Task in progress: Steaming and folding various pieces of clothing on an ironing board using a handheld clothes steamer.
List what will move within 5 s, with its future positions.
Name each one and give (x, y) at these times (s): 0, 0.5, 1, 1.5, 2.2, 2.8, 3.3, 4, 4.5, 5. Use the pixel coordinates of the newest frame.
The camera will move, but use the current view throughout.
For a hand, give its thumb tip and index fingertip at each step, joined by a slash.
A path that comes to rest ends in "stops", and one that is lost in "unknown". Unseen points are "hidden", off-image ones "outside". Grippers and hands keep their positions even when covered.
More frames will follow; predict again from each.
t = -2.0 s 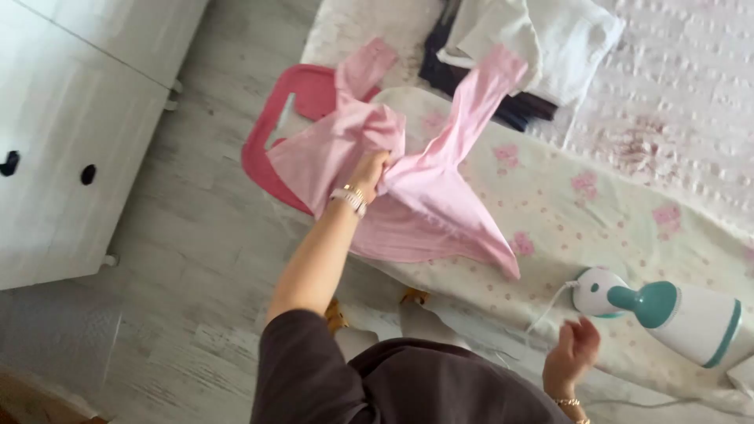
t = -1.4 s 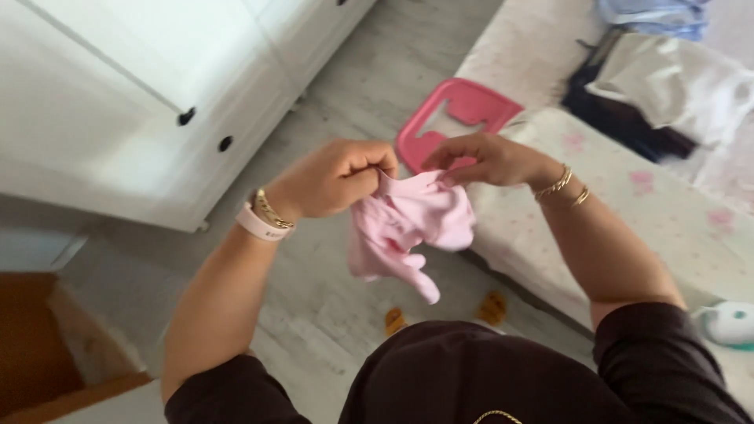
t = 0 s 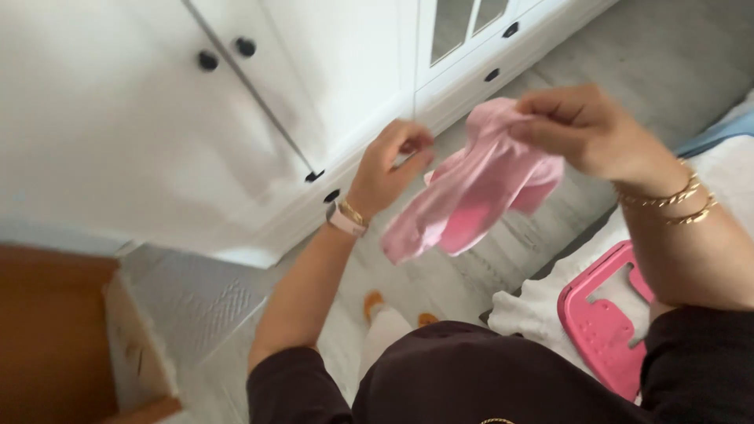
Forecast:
pink button-up shirt: (483, 177) (621, 136) (660, 129) (496, 205) (567, 134) (750, 20) outside outside outside outside
left hand: (429, 155)/(429, 137) (459, 152)/(467, 141) (609, 13)/outside (436, 199)/(433, 195) (509, 116)/(501, 118) outside outside outside outside outside
right hand: (521, 135)/(515, 148) (711, 39)/(698, 30) outside (570, 272)/(568, 272) (613, 176)/(607, 178) outside outside outside outside outside

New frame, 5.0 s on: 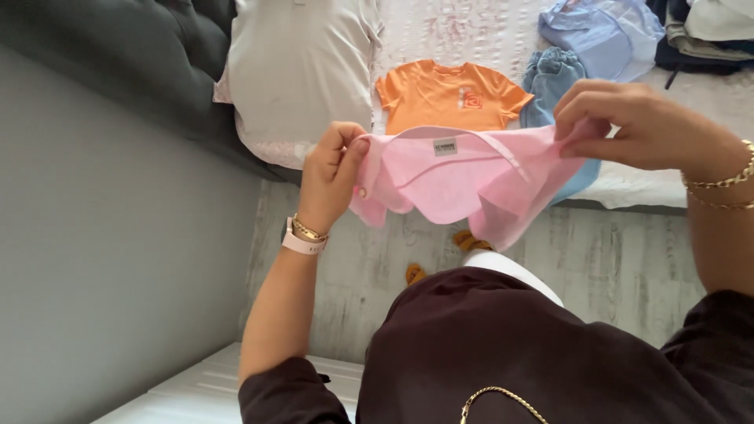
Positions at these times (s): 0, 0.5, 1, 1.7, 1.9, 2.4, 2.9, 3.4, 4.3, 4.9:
pink button-up shirt: (454, 179) (491, 143) (493, 132) (506, 119) (507, 136) (469, 235) (441, 294) (450, 306) (499, 300) (505, 310)
left hand: (365, 140)/(364, 140) (405, 147)/(388, 138) (436, 76)/(418, 72) (461, 89)/(443, 81) (458, 102)/(439, 91) (423, 220)/(399, 216) (431, 231)/(415, 230) (397, 302)/(386, 299) (399, 286)/(398, 282) (495, 339)/(493, 337)
right hand: (567, 155)/(564, 136) (591, 123)/(597, 116) (584, 94)/(591, 66) (566, 125)/(595, 109) (572, 136)/(608, 123) (508, 239)/(521, 233) (497, 255)/(508, 261) (506, 321)/(516, 317) (641, 360)/(645, 351) (552, 362)/(559, 372)

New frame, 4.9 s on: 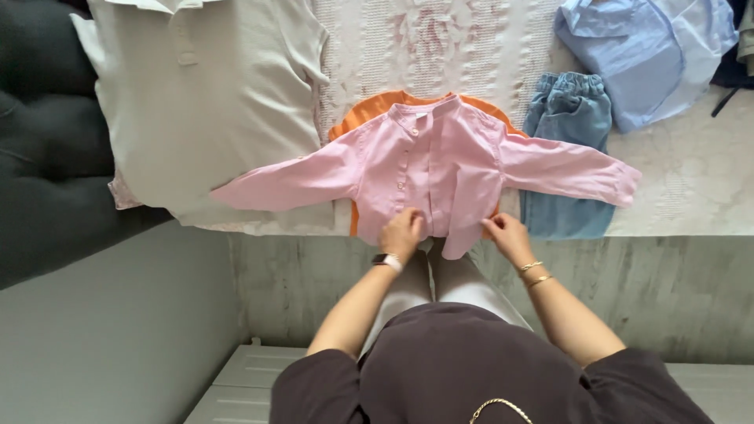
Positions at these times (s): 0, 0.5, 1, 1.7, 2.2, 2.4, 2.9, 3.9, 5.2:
pink button-up shirt: (426, 171) (409, 178) (419, 175) (382, 194) (360, 193) (373, 186) (414, 169) (428, 193) (398, 199)
left hand: (420, 218)/(417, 213) (422, 224)/(416, 223) (408, 239)/(392, 232) (373, 263)/(368, 257) (431, 271)/(422, 250) (397, 257)/(396, 258) (398, 260)/(394, 257) (367, 233)/(360, 233) (362, 252)/(356, 248)
right hand: (482, 221)/(487, 225) (483, 223)/(483, 224) (497, 226)/(502, 222) (385, 153)/(392, 155) (385, 148)/(388, 142) (390, 148)/(395, 136) (435, 222)/(445, 214) (434, 251)/(435, 247) (409, 260)/(403, 252)

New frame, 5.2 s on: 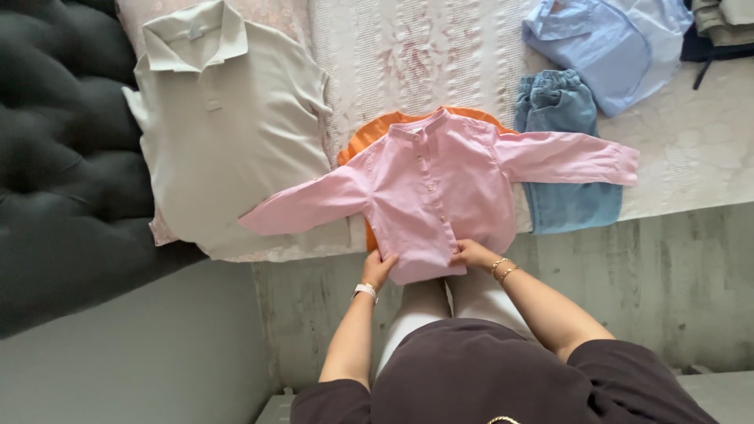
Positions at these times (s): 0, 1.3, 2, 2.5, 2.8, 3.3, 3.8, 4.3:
pink button-up shirt: (434, 194) (274, 198) stops
white satin sleeveless top: (742, 19) outside (714, 33) (594, 259) (561, 382) outside outside outside
left hand: (397, 254)/(391, 249) (488, 206)/(496, 191) (464, 202)/(472, 185) (558, 285)/(564, 249) (581, 409)/(593, 367) outside outside outside
right hand: (448, 263)/(441, 255) (616, 13)/(652, 1) outside (720, 319)/(680, 264) outside/(640, 420) outside outside outside

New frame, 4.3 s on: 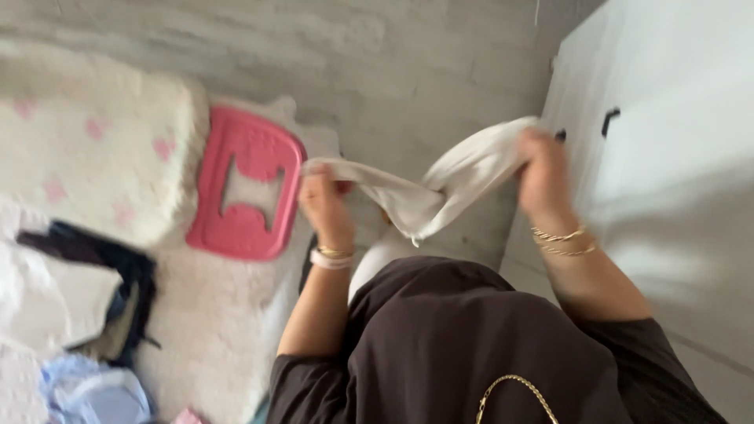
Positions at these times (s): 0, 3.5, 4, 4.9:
white satin sleeveless top: (426, 200) outside outside outside
left hand: (321, 167)/(334, 186) outside outside outside

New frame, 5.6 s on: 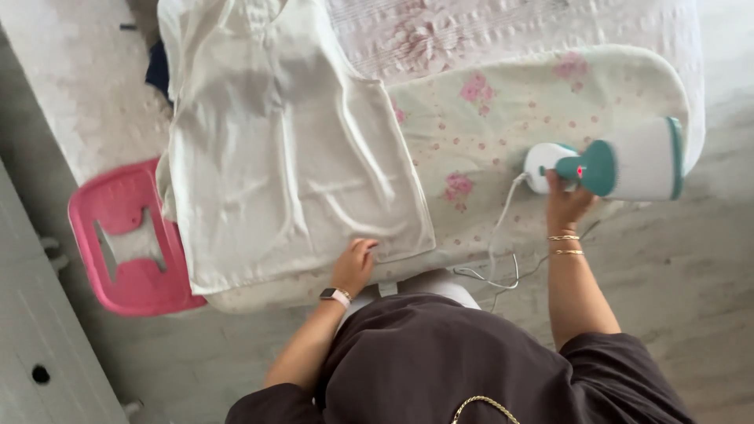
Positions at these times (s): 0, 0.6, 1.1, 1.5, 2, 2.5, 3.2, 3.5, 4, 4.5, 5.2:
white satin sleeveless top: (289, 159) (304, 154) (254, 114) (156, 18) (268, 140) (289, 145) stops
white and teal handheld steamer: (598, 168) (578, 133) (578, 133) (578, 133) (578, 133) (578, 133) (579, 131) (552, 147) (393, 255) (363, 264) (366, 249)
left hand: (370, 253)/(374, 243) (233, 272)/(237, 274) (102, 207)/(111, 205) outside (157, 253)/(148, 251) (205, 256)/(193, 250) (353, 265)/(362, 235) (348, 267)/(354, 236) (333, 282)/(337, 246) (320, 286)/(324, 251) (321, 284)/(325, 250)
right hand: (541, 169)/(571, 163) (486, 198)/(491, 200) (428, 107)/(423, 112) unknown

